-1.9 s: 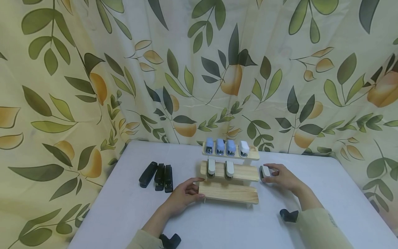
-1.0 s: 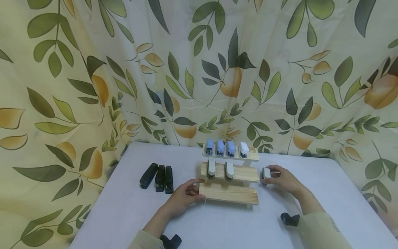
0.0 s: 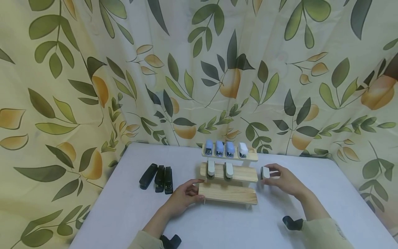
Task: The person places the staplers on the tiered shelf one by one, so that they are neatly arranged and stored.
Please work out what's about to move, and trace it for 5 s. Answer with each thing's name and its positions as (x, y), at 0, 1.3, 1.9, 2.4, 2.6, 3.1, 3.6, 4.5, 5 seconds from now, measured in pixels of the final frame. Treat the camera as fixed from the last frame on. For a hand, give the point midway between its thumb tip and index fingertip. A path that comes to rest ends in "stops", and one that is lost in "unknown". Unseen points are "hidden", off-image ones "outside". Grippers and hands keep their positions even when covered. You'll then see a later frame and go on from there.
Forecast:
small white stapler: (265, 173) (265, 170) (262, 171) (256, 172) (254, 172) (249, 172) (246, 171) stops
right hand: (269, 174) (269, 170) (266, 170) (260, 171) (257, 171) (252, 170) (250, 171) stops

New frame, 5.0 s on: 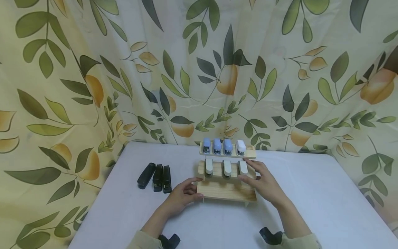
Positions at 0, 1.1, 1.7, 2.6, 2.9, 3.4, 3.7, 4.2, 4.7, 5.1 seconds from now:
right hand: (247, 166) (249, 167) (252, 169) (261, 172) (265, 174) (266, 177) (265, 180) (258, 187) (255, 191) (255, 193)

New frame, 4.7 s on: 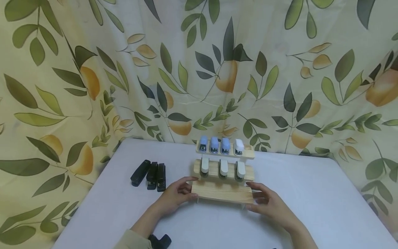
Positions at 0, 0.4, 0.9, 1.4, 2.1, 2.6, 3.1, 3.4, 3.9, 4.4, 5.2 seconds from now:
left hand: (205, 186) (205, 187) (203, 184) (193, 173) (174, 166) (173, 170) (172, 173) (171, 175) (171, 175) (170, 173) (172, 166)

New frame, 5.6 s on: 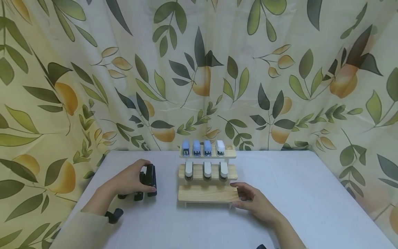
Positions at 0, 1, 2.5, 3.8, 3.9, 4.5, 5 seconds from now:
black stapler: (151, 180) (155, 181) (164, 191) (174, 198) (175, 199) (184, 203) (192, 206)
left hand: (161, 174) (165, 176) (174, 188) (185, 196) (187, 196) (196, 200) (204, 202)

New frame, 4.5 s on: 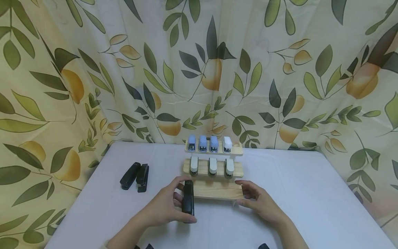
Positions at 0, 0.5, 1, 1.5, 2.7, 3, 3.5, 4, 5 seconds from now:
black stapler: (188, 199) (196, 202) (204, 205) (212, 206) (225, 206) (226, 204) (226, 199) (227, 194) (227, 192)
left hand: (200, 195) (209, 198) (216, 201) (224, 202) (237, 203) (236, 201) (236, 194) (236, 190) (236, 187)

